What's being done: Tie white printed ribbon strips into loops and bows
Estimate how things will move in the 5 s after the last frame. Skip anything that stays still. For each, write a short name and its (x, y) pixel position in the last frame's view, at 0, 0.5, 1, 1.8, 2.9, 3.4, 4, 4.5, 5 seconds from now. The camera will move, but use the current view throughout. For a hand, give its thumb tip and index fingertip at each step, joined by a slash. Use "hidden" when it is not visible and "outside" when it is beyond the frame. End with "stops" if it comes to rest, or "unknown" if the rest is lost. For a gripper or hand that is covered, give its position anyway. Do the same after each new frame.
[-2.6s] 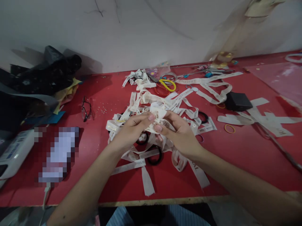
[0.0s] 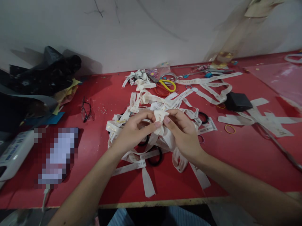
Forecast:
white printed ribbon bow: (160, 119) (158, 117) (163, 114) (151, 82) (143, 85) stops
left hand: (161, 122)/(157, 125) (157, 120)/(153, 122) (157, 114)/(157, 123) (169, 133)/(167, 140) (174, 140)/(170, 144) (164, 131)/(164, 136) (137, 109)/(139, 112) (123, 112)/(123, 113) (119, 112)/(119, 117)
right hand: (164, 117)/(163, 118) (160, 121)/(159, 117) (168, 110)/(166, 118) (153, 79)/(155, 89) (137, 111)/(138, 111) (130, 120)/(129, 120) (120, 131)/(119, 136) (115, 132)/(117, 128) (115, 131)/(118, 124)

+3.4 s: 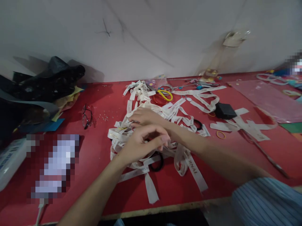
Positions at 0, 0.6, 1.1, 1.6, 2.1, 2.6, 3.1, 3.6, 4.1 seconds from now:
left hand: (167, 137)/(167, 141) (144, 117)/(145, 120) (127, 120)/(126, 121) (123, 120)/(122, 124) (117, 117)/(119, 122) (124, 120)/(124, 120) (120, 119)/(117, 118) (117, 119)/(116, 117) (110, 115)/(108, 114)
right hand: (132, 127)/(131, 127) (123, 138)/(122, 143) (119, 139)/(120, 135) (119, 137)/(121, 131) (126, 137)/(118, 131) (125, 132)/(119, 126) (133, 136)/(124, 132) (152, 154)/(138, 142) (171, 142)/(175, 148)

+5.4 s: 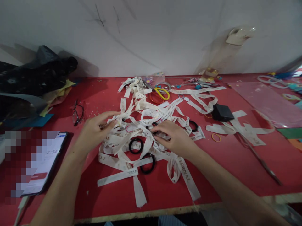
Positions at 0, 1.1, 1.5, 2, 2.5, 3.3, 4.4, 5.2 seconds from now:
white printed ribbon strip: (134, 127) (148, 131) (142, 135) (144, 133) (145, 134) (151, 135) (150, 132) (146, 136)
left hand: (117, 122)/(119, 114) (135, 134)/(140, 123) (142, 135)/(145, 125) (144, 134)/(146, 125) (143, 136)/(146, 125) (146, 137)/(146, 137) (143, 139)/(143, 139) (142, 139)/(143, 139)
right hand: (157, 135)/(152, 133) (170, 134)/(160, 139) (147, 142)/(144, 138) (148, 138)/(147, 136) (150, 138)/(149, 137) (151, 139)/(158, 140) (156, 127)/(151, 130) (151, 138)/(150, 139)

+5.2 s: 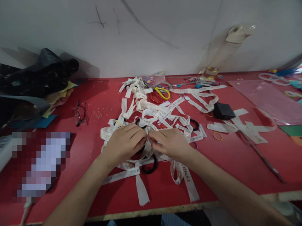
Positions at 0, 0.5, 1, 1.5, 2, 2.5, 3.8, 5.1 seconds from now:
white printed ribbon strip: (148, 136) (148, 139) (147, 139) (146, 138) (147, 140) (145, 137) (147, 129) (159, 132)
left hand: (144, 138)/(144, 138) (141, 135)/(143, 137) (141, 136)/(145, 136) (140, 136)/(140, 136) (144, 136)/(149, 134) (136, 132)/(138, 131) (126, 123)/(135, 124) (156, 126)/(159, 119)
right hand: (152, 138)/(151, 139) (153, 135)/(153, 139) (153, 138)/(151, 141) (153, 137)/(150, 139) (153, 140)/(150, 144) (152, 139)/(150, 143) (162, 124)/(159, 123) (169, 125)/(159, 118)

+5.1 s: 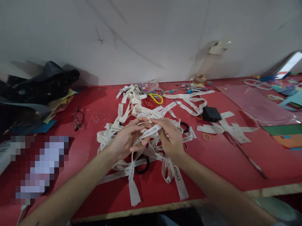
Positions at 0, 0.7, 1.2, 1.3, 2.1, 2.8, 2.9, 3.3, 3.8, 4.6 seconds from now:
white printed ribbon strip: (149, 132) (144, 128) (146, 128) (146, 130) (147, 127) (152, 131) (152, 130) (156, 131) (153, 135) (133, 130)
left hand: (146, 128)/(149, 122) (134, 116)/(126, 131) (142, 127)/(144, 126) (145, 129)/(148, 130) (147, 131)/(145, 137) (149, 133)/(151, 135) (150, 133)/(151, 136) (150, 134)/(152, 137) (154, 144)/(156, 149) (131, 123)/(135, 128)
right hand: (159, 127)/(149, 120) (157, 120)/(146, 119) (152, 142)/(136, 127) (155, 144)/(134, 130) (147, 140)/(134, 130) (160, 126)/(155, 112) (157, 129)/(153, 115) (167, 125)/(169, 113) (157, 127)/(155, 110) (142, 139)/(140, 134)

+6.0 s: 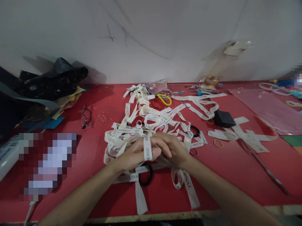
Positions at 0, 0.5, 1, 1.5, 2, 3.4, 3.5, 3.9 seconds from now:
white printed ribbon strip: (147, 147) (148, 146) (143, 139) (144, 133) (147, 134) (149, 137) stops
left hand: (163, 151)/(168, 158) (163, 149)/(172, 146) (153, 134)/(165, 136) (145, 122)/(153, 126) (150, 126)/(156, 130) (156, 131)/(160, 132) (156, 131)/(160, 133) (156, 132)/(159, 135)
right hand: (154, 145)/(151, 145) (156, 143)/(151, 145) (154, 138)/(153, 145) (152, 141)/(154, 148) (153, 145)/(156, 155) (155, 150)/(154, 156) (156, 151)/(154, 157) (157, 152)/(154, 159)

